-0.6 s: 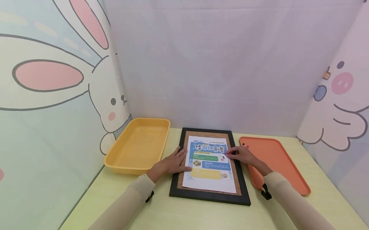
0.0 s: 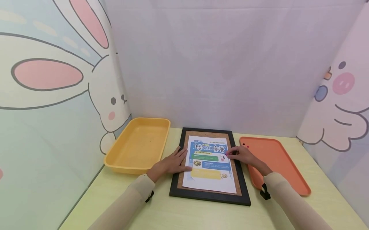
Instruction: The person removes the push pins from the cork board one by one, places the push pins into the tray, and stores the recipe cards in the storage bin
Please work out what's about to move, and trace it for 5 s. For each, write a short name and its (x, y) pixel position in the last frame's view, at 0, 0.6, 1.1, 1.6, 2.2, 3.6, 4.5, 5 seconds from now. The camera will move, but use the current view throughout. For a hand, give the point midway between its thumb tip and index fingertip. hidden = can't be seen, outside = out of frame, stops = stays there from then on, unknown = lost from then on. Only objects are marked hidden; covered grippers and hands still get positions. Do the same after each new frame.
small pink push pin: (228, 153) (228, 153) (228, 153) (228, 154) (228, 154) (237, 150) (254, 151) (254, 151)
right hand: (228, 157) (228, 157) (229, 157) (229, 157) (229, 157) (239, 153) (257, 153) (256, 152)

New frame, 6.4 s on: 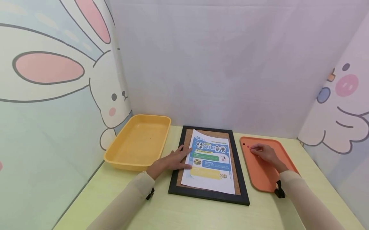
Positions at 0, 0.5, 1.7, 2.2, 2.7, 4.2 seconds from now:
colorful printed recipe card: hidden hidden (202, 158) (197, 152) (183, 143) (143, 140)
small pink push pin: (251, 150) (253, 151) (253, 151) (249, 151) (244, 150) (241, 149)
right hand: (254, 152) (255, 153) (255, 152) (251, 152) (246, 151) (242, 149)

